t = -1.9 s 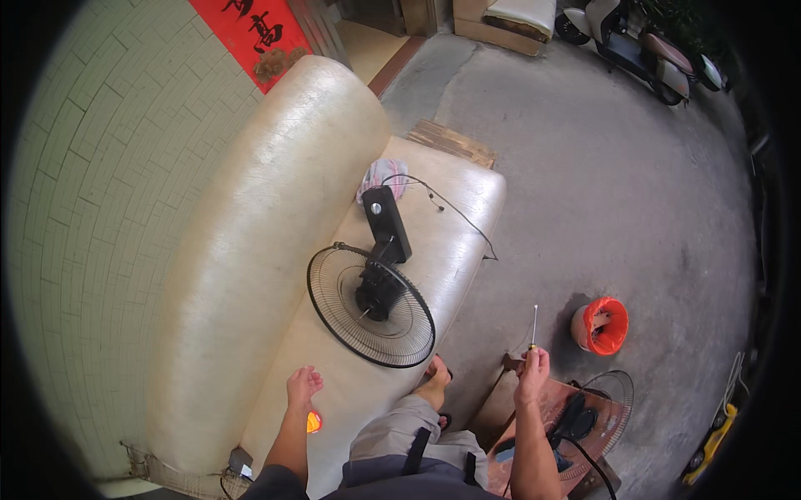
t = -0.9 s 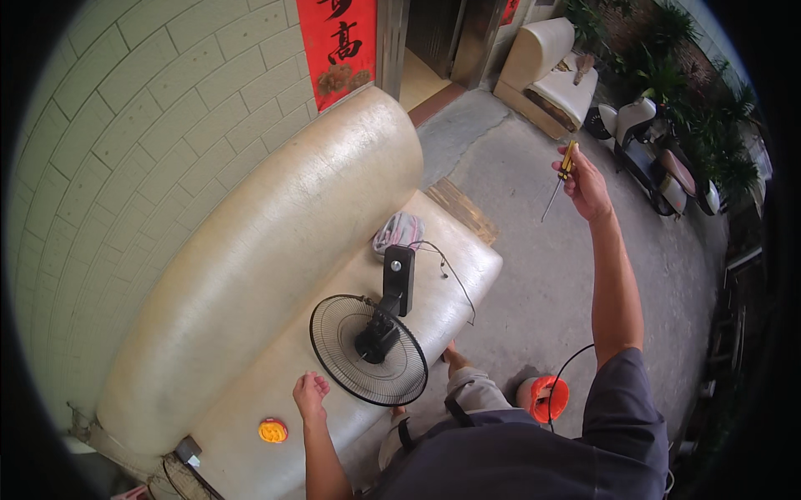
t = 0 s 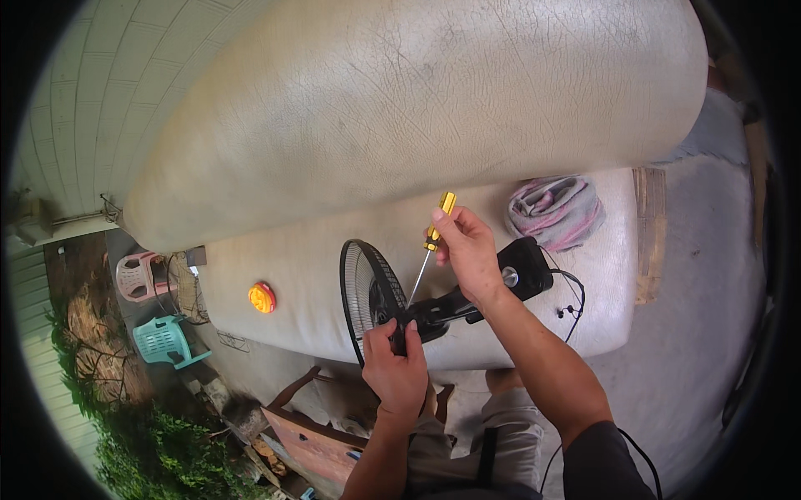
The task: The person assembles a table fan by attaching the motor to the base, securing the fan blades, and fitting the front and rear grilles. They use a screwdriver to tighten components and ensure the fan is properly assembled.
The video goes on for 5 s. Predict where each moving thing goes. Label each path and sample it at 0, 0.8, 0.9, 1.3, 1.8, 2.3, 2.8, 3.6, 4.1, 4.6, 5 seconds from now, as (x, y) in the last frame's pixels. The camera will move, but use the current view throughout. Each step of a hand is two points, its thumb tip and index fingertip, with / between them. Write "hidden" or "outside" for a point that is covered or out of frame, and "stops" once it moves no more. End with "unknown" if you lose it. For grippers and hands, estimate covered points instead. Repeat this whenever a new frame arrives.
yellow-handled screwdriver: (432, 244) (398, 272) (396, 272) (398, 273) (397, 270) (398, 266) (390, 268) (395, 264) (391, 263) (397, 265) (406, 262)
black fan body with rear grille: (419, 312) (416, 320) (419, 320) (412, 323) (409, 323) stops
left hand: (412, 326)/(394, 324) (414, 350)/(401, 353) (415, 351)/(402, 354) (419, 346)/(404, 349) (421, 341)/(404, 344) (422, 338)/(403, 340) (422, 339)/(404, 341) (425, 336)/(403, 336) (424, 335)/(403, 335) (423, 335)/(402, 332) (424, 334)/(404, 325)
right hand: (439, 210)/(436, 225) (384, 247)/(395, 254) (380, 251)/(394, 255) (375, 254)/(384, 242) (381, 230)/(383, 237) (373, 227)/(373, 228) (363, 237)/(365, 237) (375, 230)/(369, 228) (373, 221)/(367, 225) (379, 218)/(377, 228) (382, 229)/(380, 229)

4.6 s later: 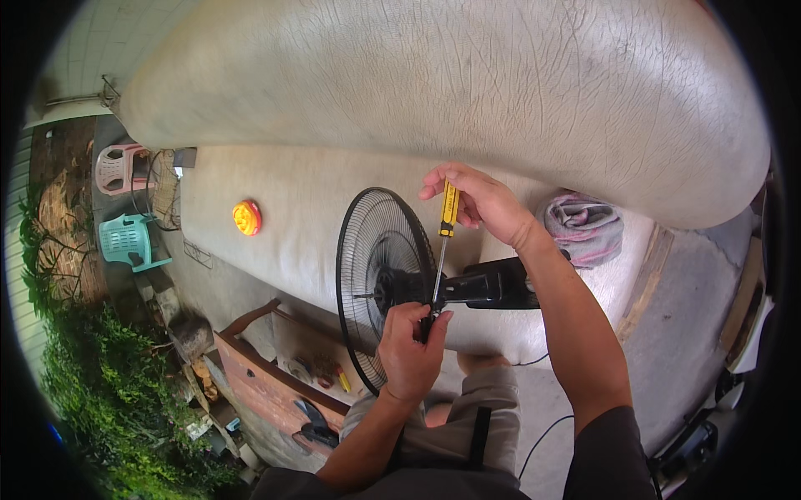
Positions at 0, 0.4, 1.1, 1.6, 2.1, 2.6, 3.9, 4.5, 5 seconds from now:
yellow-handled screwdriver: (447, 232) (450, 231) (445, 231) (444, 230) (445, 233) (441, 226) (495, 189) (409, 427) (365, 399)
left hand: (446, 315)/(428, 306) (449, 313)/(432, 299) (450, 312)/(432, 298) (451, 312)/(433, 300) (453, 314)/(435, 301) (451, 309)/(435, 295) (471, 306)/(460, 289) (324, 194)/(326, 175) (324, 180)/(327, 166)
right hand: (446, 176)/(435, 185) (439, 187)/(430, 185) (429, 181)/(422, 186) (434, 185)/(440, 197) (436, 181)/(432, 199) (440, 165)/(423, 180) (483, 116)/(490, 141) (407, 411)/(418, 400) (356, 381)/(388, 386)

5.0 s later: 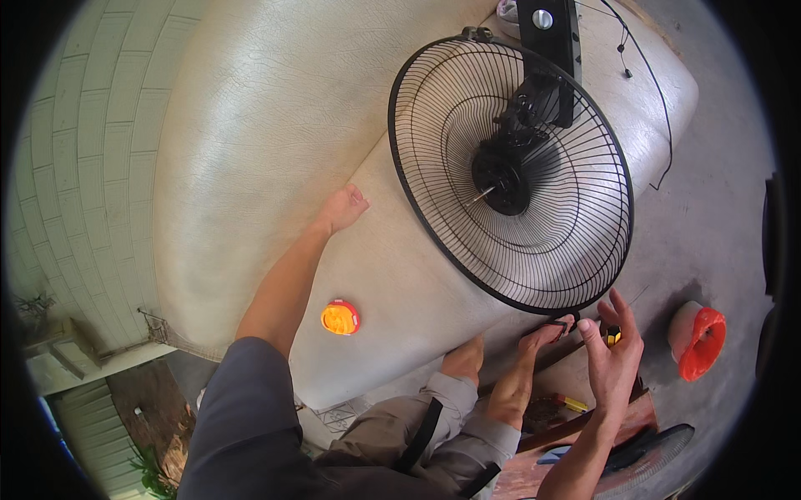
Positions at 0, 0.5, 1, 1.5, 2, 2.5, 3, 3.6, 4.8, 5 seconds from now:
yellow-handled screwdriver: (611, 334) (573, 339) (565, 299) (571, 313) (565, 320) (572, 338) (566, 333) (568, 327) (614, 282) (619, 243)
black fan body with rear grille: (511, 162) (509, 166) (503, 152) (520, 144) (509, 147) (508, 149) (508, 149) (519, 152) (531, 167) (532, 167)
left hand: (368, 211)/(362, 202) (340, 323)/(339, 312) (375, 103)/(374, 85) (401, 103)/(404, 99) (404, 104)/(404, 98) (395, 93)/(404, 89) (397, 91)/(405, 90) (403, 90)/(407, 92) (404, 98)/(407, 95) (402, 99)/(405, 95)
right hand: (580, 320)/(616, 291) (566, 314)/(599, 299) (575, 289)/(588, 290) (580, 295)/(596, 300) (577, 299)/(593, 296) (570, 305)/(586, 297) (570, 304)/(584, 298) (570, 302)/(582, 300) (635, 254)/(662, 257) (650, 233)/(668, 236)

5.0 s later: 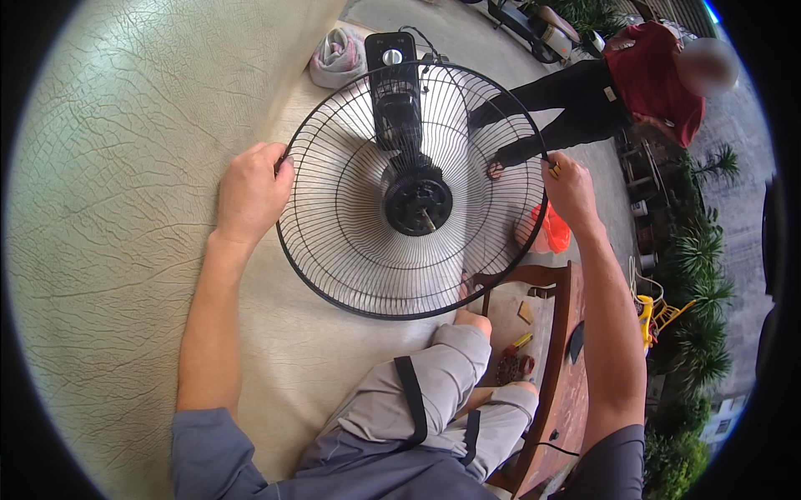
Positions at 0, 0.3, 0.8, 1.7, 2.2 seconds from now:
yellow-handled screwdriver: (554, 170) (561, 175) (651, 322) (597, 374) (574, 392)
black fan body with rear grille: (414, 187) (420, 190) (376, 180) (426, 186) (426, 186)
left hand: (287, 160)/(284, 156) (291, 158)/(287, 156) (265, 156)/(258, 143) (421, 374)/(420, 353) (442, 386)/(454, 344)
right hand: (544, 164)/(549, 159) (548, 169)/(553, 164) (635, 317)/(633, 324) (563, 380)/(563, 388) (581, 351)/(576, 356)

